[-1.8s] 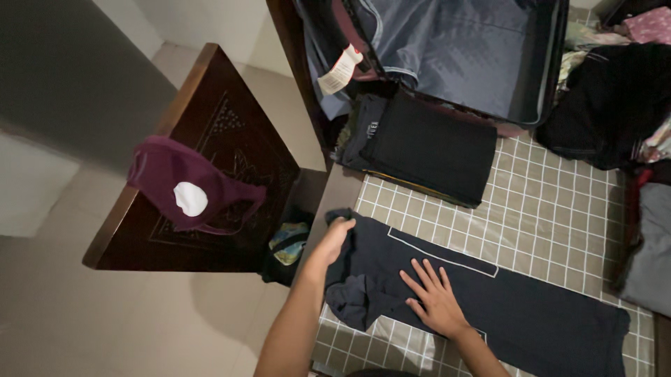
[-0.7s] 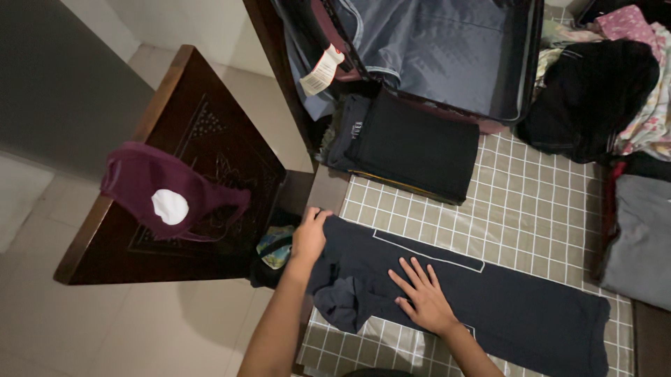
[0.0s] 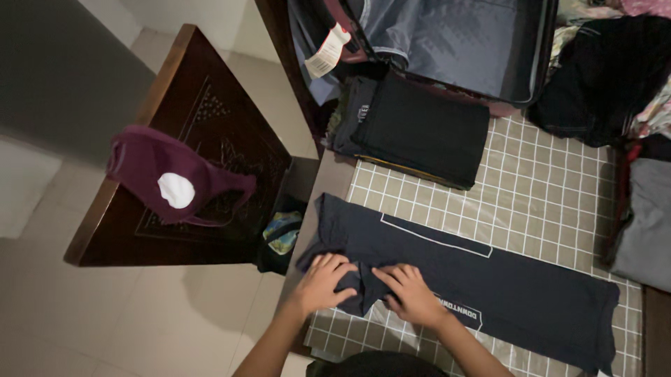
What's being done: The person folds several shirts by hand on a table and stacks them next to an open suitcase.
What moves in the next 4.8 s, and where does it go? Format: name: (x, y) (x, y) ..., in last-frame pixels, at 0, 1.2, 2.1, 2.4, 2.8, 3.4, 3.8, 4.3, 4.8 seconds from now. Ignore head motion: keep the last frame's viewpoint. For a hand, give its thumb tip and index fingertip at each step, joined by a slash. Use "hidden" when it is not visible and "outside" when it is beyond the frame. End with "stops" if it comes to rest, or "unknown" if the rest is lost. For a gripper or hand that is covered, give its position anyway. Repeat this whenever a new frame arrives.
navy printed T-shirt: (457, 281) (454, 285) (459, 286) (458, 286) (456, 285) (454, 287) (450, 293) (450, 293) (445, 290)
left hand: (352, 295)/(353, 272) (322, 313)/(325, 298) (335, 284)/(336, 272) (347, 254)/(340, 236) (348, 239)/(345, 230) (387, 268)/(393, 235) (415, 275)/(422, 246) (469, 304)/(479, 272) (475, 299)/(480, 264)
right hand: (388, 300)/(374, 271) (390, 318)/(384, 302) (402, 304)/(404, 296) (411, 294)/(409, 289) (404, 261)/(413, 254) (437, 278)/(449, 253) (522, 299)/(544, 282) (556, 325)/(575, 308) (577, 334)/(620, 338)

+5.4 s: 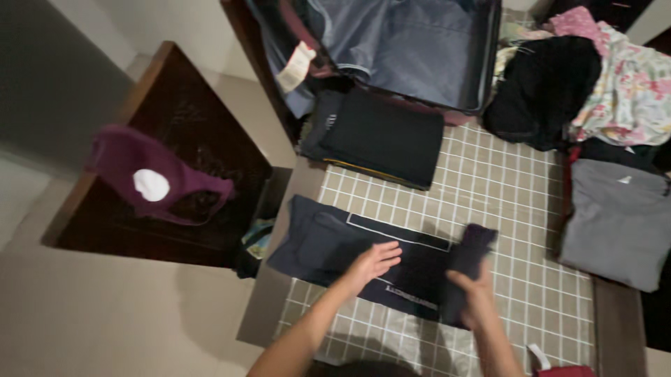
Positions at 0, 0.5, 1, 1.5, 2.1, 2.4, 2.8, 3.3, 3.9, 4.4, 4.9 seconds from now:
navy printed T-shirt: (383, 263) (341, 256) (338, 253) (337, 253) (339, 251) (340, 247) (336, 247) (340, 253) (336, 249) (349, 224) (349, 234)
left hand: (384, 255)/(396, 241) (316, 244)/(309, 227) (295, 223)/(283, 216) (297, 227)/(282, 217) (288, 212)/(279, 210) (283, 229)/(272, 229) (328, 242)/(326, 211) (302, 223)/(308, 200) (292, 212)/(289, 203) (268, 250)/(277, 245) (286, 228)/(277, 231)
right hand: (451, 275)/(467, 251) (358, 287)/(357, 267) (377, 284)/(373, 272) (400, 249)/(406, 234) (405, 230)/(411, 228) (371, 266)/(384, 241) (358, 266)/(376, 236) (392, 243)/(404, 224) (417, 246)/(419, 244) (429, 286)/(422, 275) (405, 246)/(414, 240)

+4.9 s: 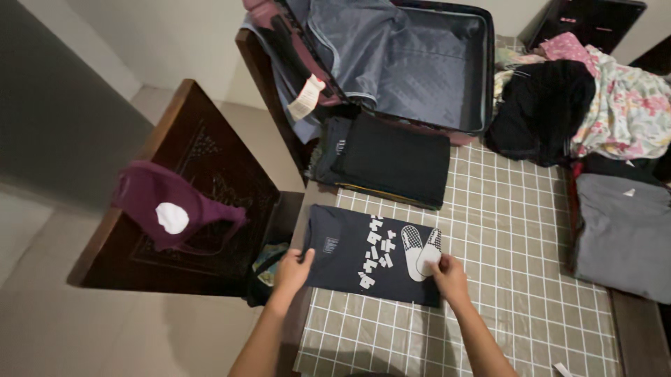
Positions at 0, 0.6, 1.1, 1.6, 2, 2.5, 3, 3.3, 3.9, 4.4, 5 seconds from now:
navy printed T-shirt: (372, 253) (375, 256) (388, 204) (387, 155) (382, 156) (380, 162) (382, 161) (381, 160) (380, 154) stops
left hand: (310, 249)/(300, 253) (326, 252)/(321, 255) (324, 187)/(329, 189) (336, 139)/(334, 138) (334, 139)/(331, 135) (389, 151)/(389, 132) (440, 199)/(445, 199) (447, 198)/(447, 198) (387, 144)/(379, 121) (392, 150)/(389, 125) (419, 177)/(412, 152)
right hand: (429, 263)/(437, 257) (429, 262)/(430, 253) (457, 212)/(456, 198) (445, 162)/(449, 158) (448, 163)/(449, 165) (450, 152)/(448, 155) (448, 148)/(449, 155) (450, 147)/(450, 153) (403, 153)/(414, 130) (414, 166)/(432, 143) (485, 207)/(504, 187)

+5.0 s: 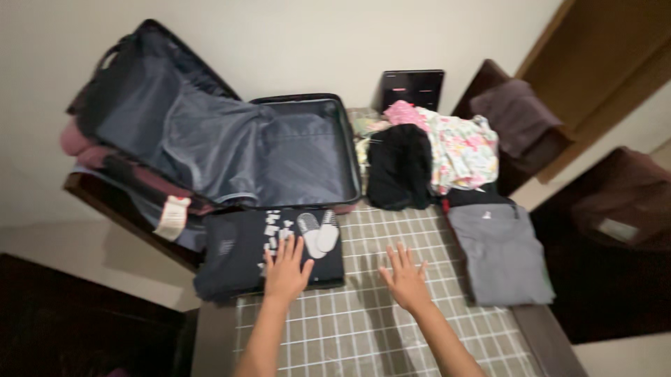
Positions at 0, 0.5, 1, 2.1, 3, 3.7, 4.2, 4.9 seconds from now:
gray T-shirt: (500, 253) (500, 253) (506, 254) (493, 292) (422, 333) (434, 367) (523, 341) (341, 351)
left hand: (312, 261)/(299, 238) (366, 258)/(357, 236) (377, 266)/(375, 254) (445, 294)/(443, 272) (379, 318)/(379, 283) (326, 303)/(318, 278) (322, 343)/(333, 315) outside
right hand: (381, 270)/(391, 246) (424, 250)/(429, 229) (443, 231)/(450, 215) (513, 271)/(502, 264) (421, 266)/(411, 265) (484, 273)/(488, 245) outside (380, 362)/(363, 358)

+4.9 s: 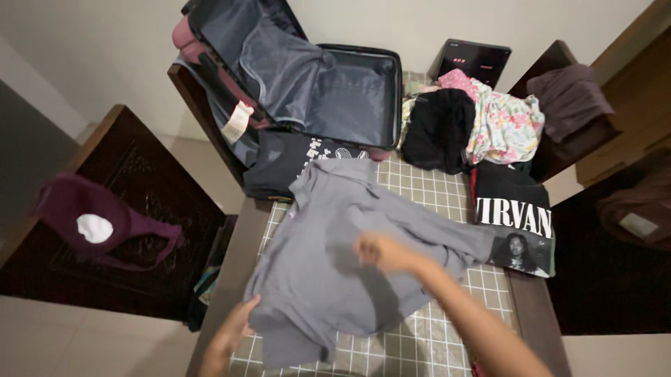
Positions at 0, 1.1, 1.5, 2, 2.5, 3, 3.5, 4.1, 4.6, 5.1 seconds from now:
gray T-shirt: (344, 257) (365, 222) (407, 187) (384, 143) (375, 255) (368, 293) (369, 277) (372, 281) (374, 280) (378, 281)
left hand: (262, 297)/(270, 304) (289, 239)/(292, 229) (292, 132)/(301, 131) (228, 86)/(199, 41) (242, 297)/(243, 303) (230, 357)/(241, 344) (264, 282)/(244, 282) (239, 311)/(228, 316) (253, 275)/(242, 273) (262, 249)/(245, 243)
right hand: (373, 262)/(360, 255) (471, 245)/(470, 232) (560, 194)/(561, 183) outside (521, 337)/(510, 330) (521, 350)/(499, 370) (475, 315)/(483, 324) (495, 343)/(495, 347) (481, 310)/(495, 306) (469, 288)/(481, 297)

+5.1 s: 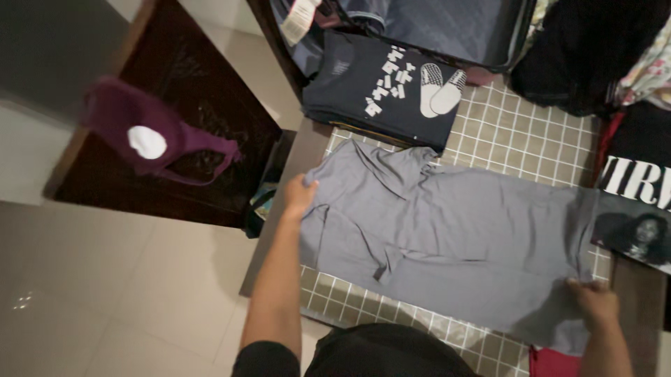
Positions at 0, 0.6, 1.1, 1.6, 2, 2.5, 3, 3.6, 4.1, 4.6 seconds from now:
left hand: (319, 181)/(302, 171) (305, 213)/(294, 212) (303, 229)/(291, 231) (321, 219)/(303, 199) (320, 188)/(308, 189) (313, 212)/(301, 211) (305, 233)/(296, 227) (305, 232)/(290, 220) (330, 241)/(321, 215) (337, 219)/(327, 214)
right hand: (564, 273)/(576, 285) (581, 314)/(611, 321) (583, 328)/(602, 338) (567, 306)/(602, 310) (583, 286)/(594, 291) (584, 309)/(610, 316) (580, 317)/(603, 324) (576, 324)/(600, 322) (549, 311)/(577, 295) (427, 258)/(431, 249)

